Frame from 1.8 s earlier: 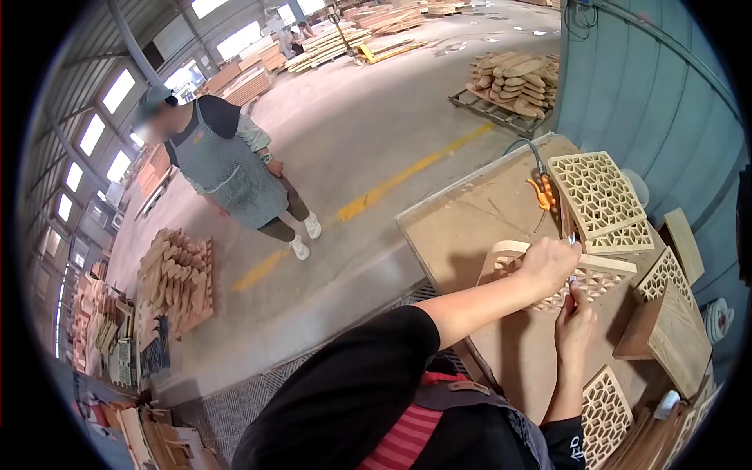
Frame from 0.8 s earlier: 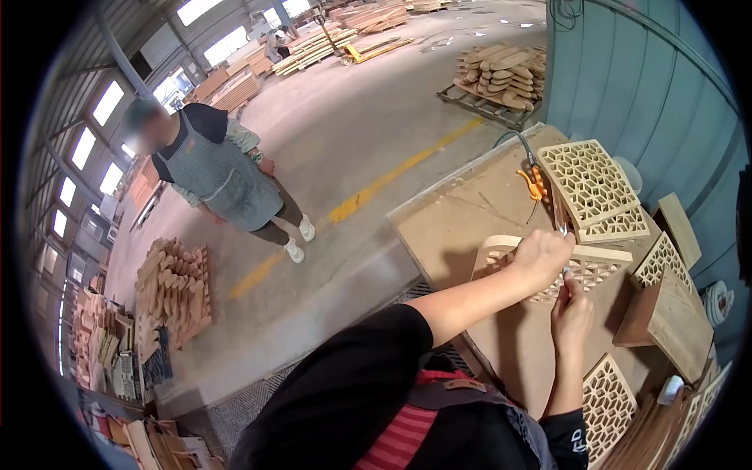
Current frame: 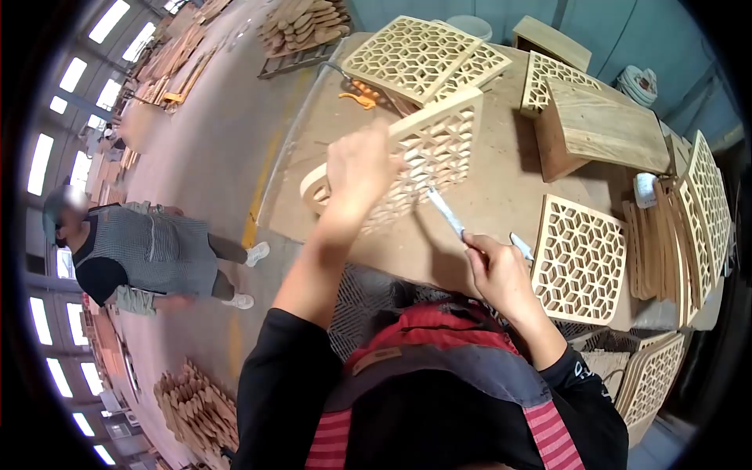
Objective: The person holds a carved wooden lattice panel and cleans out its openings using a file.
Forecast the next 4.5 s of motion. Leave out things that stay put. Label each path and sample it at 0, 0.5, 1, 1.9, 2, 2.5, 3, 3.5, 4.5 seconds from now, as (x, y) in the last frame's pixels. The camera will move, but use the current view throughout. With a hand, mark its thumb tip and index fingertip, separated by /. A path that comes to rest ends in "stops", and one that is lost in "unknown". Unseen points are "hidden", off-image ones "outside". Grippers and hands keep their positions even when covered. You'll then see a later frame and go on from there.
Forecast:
flat metal file: (451, 219) (452, 201) (443, 190) (424, 180) (427, 176) (423, 171) (420, 164) (415, 156) (414, 153)
left hand: (405, 161)/(380, 142) (410, 168)/(384, 148) (398, 165)/(381, 149) (385, 161)/(375, 147) (386, 157)/(376, 145) (380, 153)/(374, 142) (372, 150)/(373, 142) (372, 152)/(371, 140) (384, 158)/(370, 142)
right hand: (475, 248)/(471, 235) (479, 242)/(473, 221) (471, 226)/(465, 204) (447, 209)/(444, 194) (448, 205)/(444, 190) (444, 198)/(441, 182) (442, 194)/(440, 180) (434, 180)/(434, 169) (441, 185)/(437, 168)

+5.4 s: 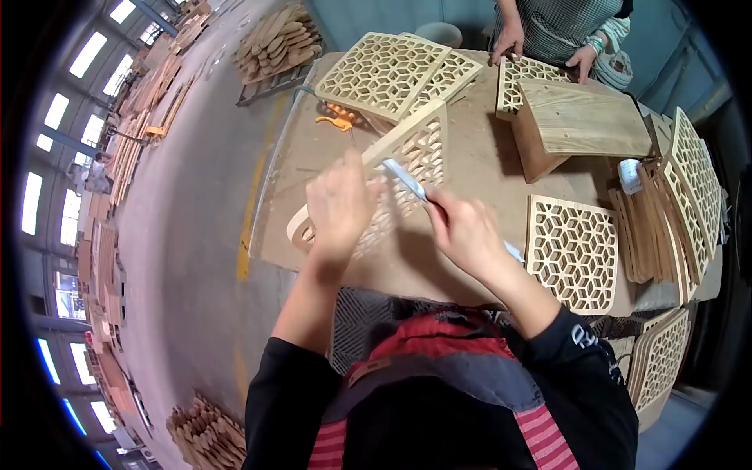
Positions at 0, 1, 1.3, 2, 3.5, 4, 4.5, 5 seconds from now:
carved wooden lattice panel: (384, 188) (390, 192) (397, 190) (391, 192) (400, 186) (409, 185) (439, 200) (480, 230)
flat metal file: (411, 184) (399, 173) (408, 182) (418, 201) (477, 245) (500, 219) (526, 226) (529, 239)
left hand: (381, 185)/(353, 170) (387, 186)/(361, 174) (384, 199)/(366, 182) (382, 193)/(358, 176) (387, 187)/(359, 169) (402, 161)/(393, 141) (442, 169)/(433, 156) (492, 217)/(495, 176)
right hand: (432, 205)/(429, 197) (421, 194)/(419, 185) (426, 206)/(425, 192) (432, 228)/(430, 211) (492, 269)/(494, 259) (511, 252)/(517, 230) (536, 256)/(539, 239) (542, 274)/(544, 259)

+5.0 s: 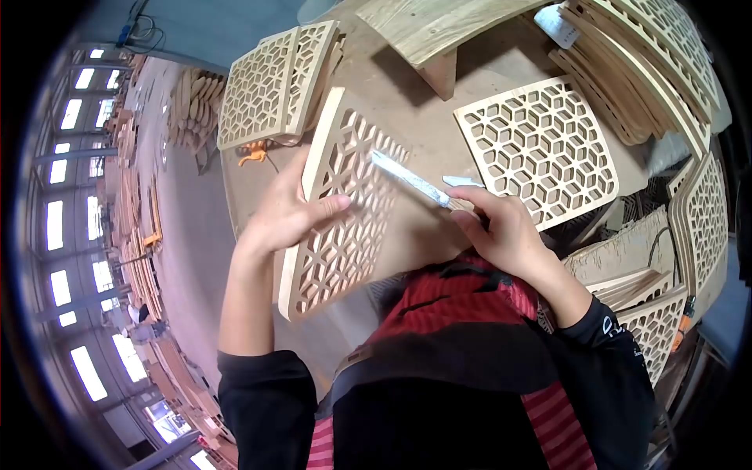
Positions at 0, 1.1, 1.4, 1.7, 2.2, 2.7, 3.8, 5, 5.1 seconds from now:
carved wooden lattice panel: (347, 217) (378, 218) (383, 207) (383, 207) (395, 198) (397, 188) (388, 213) (364, 238) (366, 239)
flat metal file: (423, 187) (411, 162) (408, 157) (401, 147) (421, 144) (425, 140) (426, 156) (453, 179) (445, 171)
left hand: (347, 200)/(339, 148) (350, 101)/(346, 81) (354, 107)/(353, 87) (345, 110)/(348, 89) (359, 105)/(362, 83) (364, 101)/(366, 80) (351, 120)/(356, 97) (315, 148)/(321, 126) (318, 146)/(323, 125)
right hand: (463, 218)/(457, 199) (442, 172)/(439, 164) (432, 165)/(427, 153) (422, 152)/(430, 153) (449, 150)/(451, 151) (474, 148)/(478, 154) (463, 158)/(469, 159) (492, 181)/(491, 181) (491, 178)/(498, 187)

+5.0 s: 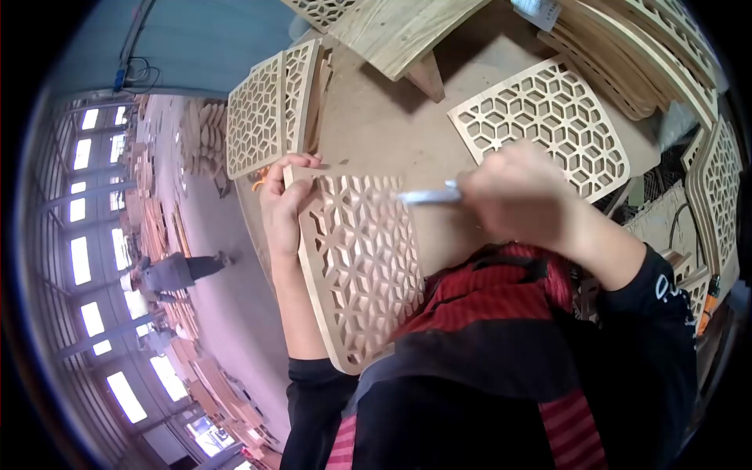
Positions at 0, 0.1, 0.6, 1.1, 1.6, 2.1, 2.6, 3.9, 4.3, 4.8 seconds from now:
carved wooden lattice panel: (361, 261) (362, 262) (364, 265) (359, 259) (351, 262) (348, 266) (352, 262) (360, 262) (354, 269) (340, 271)
flat metal file: (437, 195) (424, 191) (381, 217) (348, 220) (347, 225) (367, 220) (375, 222) (350, 224) (338, 230) (383, 199)
left hand: (303, 182)/(304, 160) (305, 180)/(306, 160) (317, 168)/(320, 157) (329, 160)/(329, 154) (325, 166)/(323, 159) (327, 169)/(328, 162) (336, 168)/(334, 161) (325, 168)/(327, 163) (320, 173)/(324, 167) (271, 191)/(281, 180)
right hand: (477, 192)/(477, 192) (472, 192)/(482, 199) (436, 220)/(433, 209) (370, 220)/(381, 222) (363, 229)/(374, 223) (407, 216)/(408, 212) (413, 220)/(407, 213) (384, 225)/(390, 224) (368, 230)/(374, 233) (434, 205)/(433, 200)

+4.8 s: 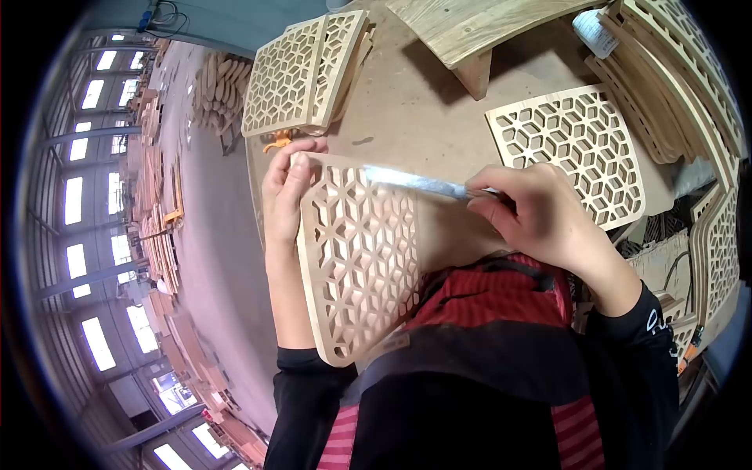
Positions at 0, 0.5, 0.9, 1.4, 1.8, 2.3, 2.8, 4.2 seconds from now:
carved wooden lattice panel: (361, 253) (354, 245) (351, 237) (369, 227) (372, 228) (375, 229) (378, 232) (386, 225)
flat metal file: (432, 186) (446, 179) (448, 178) (428, 194) (413, 193) (398, 190) (395, 187) (405, 183)
left hand: (302, 154)/(313, 144) (313, 222)/(309, 199) (308, 214)/(304, 188) (338, 212)/(331, 169) (343, 218)/(338, 167) (346, 220)/(340, 168) (348, 223)/(343, 170) (356, 215)/(352, 166)
right hand: (485, 203)/(484, 198) (487, 203)/(482, 184) (485, 203)/(482, 187) (463, 206)/(470, 202) (433, 203)/(441, 204) (422, 204)/(422, 201) (411, 202)/(414, 200) (424, 201)/(427, 196)

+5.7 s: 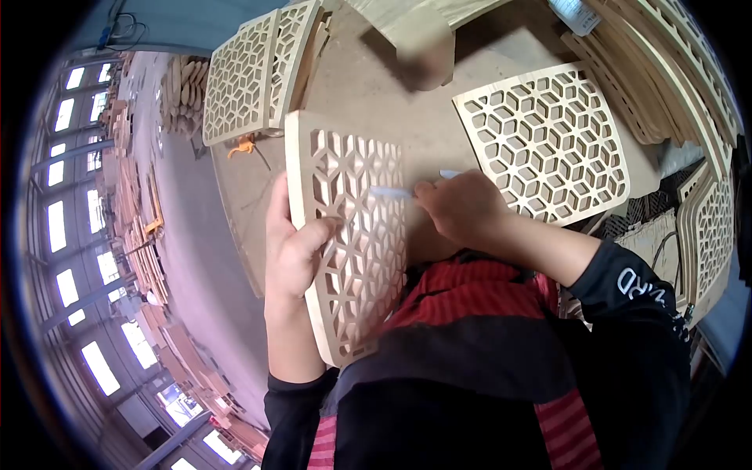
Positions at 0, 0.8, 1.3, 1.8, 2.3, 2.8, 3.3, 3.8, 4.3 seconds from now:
carved wooden lattice panel: (353, 231) (357, 235) (356, 235) (341, 231) (339, 229) (344, 227) (345, 225) (366, 220) (366, 218)
flat metal file: (397, 193) (387, 191) (397, 197) (405, 200) (420, 195) (421, 187) (429, 189) (419, 180) (406, 176)
left hand: (327, 227)/(318, 169) (329, 231)/(322, 174) (325, 233)/(321, 174) (295, 223)/(297, 172) (295, 224)/(292, 176) (260, 203)/(298, 169) (252, 156)/(305, 128) (305, 123)/(339, 118) (295, 121)/(325, 128)
right hand: (423, 205)/(427, 200) (413, 239)/(414, 205) (428, 212)/(424, 209) (448, 215)/(461, 216) (455, 215)/(456, 200) (456, 198)/(467, 199) (465, 199)/(472, 199) (437, 183)/(453, 190) (420, 181)/(433, 183)

